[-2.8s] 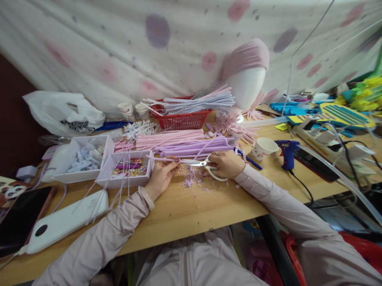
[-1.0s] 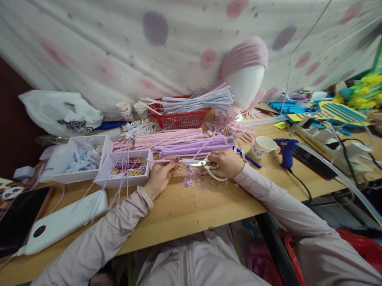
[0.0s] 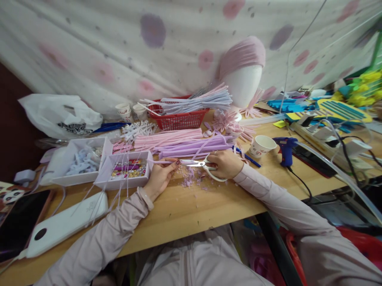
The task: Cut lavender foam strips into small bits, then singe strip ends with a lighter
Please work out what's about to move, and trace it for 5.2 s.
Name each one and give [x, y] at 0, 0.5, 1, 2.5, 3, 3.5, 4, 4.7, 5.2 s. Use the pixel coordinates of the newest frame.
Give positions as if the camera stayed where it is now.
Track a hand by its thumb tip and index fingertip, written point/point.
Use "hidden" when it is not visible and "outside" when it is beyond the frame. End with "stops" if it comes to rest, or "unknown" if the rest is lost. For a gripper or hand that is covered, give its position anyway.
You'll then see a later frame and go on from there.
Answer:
right hand: [208, 170]/[214, 168] [208, 166]/[213, 165] [208, 167]/[213, 162] [209, 164]/[212, 161] [207, 165]/[210, 162] [208, 165]/[213, 164] [208, 164]/[212, 163] [209, 163]/[212, 159] [207, 166]/[209, 162]

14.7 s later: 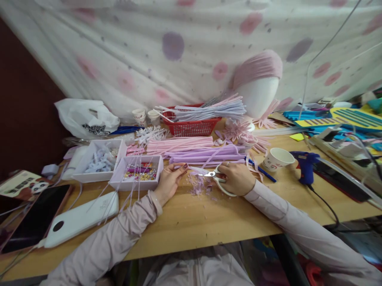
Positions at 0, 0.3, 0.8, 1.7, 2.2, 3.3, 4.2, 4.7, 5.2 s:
white-handled scissors: [213, 174] [214, 174] [214, 174] [213, 175] [218, 167] [211, 172] [213, 172] stops

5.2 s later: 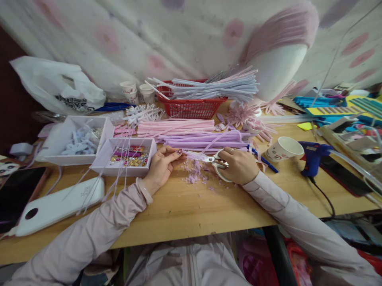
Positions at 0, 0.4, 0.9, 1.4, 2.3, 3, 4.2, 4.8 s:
white-handled scissors: [213, 160] [213, 160] [213, 161] [217, 156] [218, 165] [220, 188] [208, 157] [208, 158]
right hand: [215, 163]/[221, 162] [214, 164]/[220, 162] [214, 164]/[223, 165] [220, 161]/[224, 159] [223, 170]/[226, 167] [227, 185]/[227, 212] [213, 163]/[215, 159] [212, 164]/[215, 159]

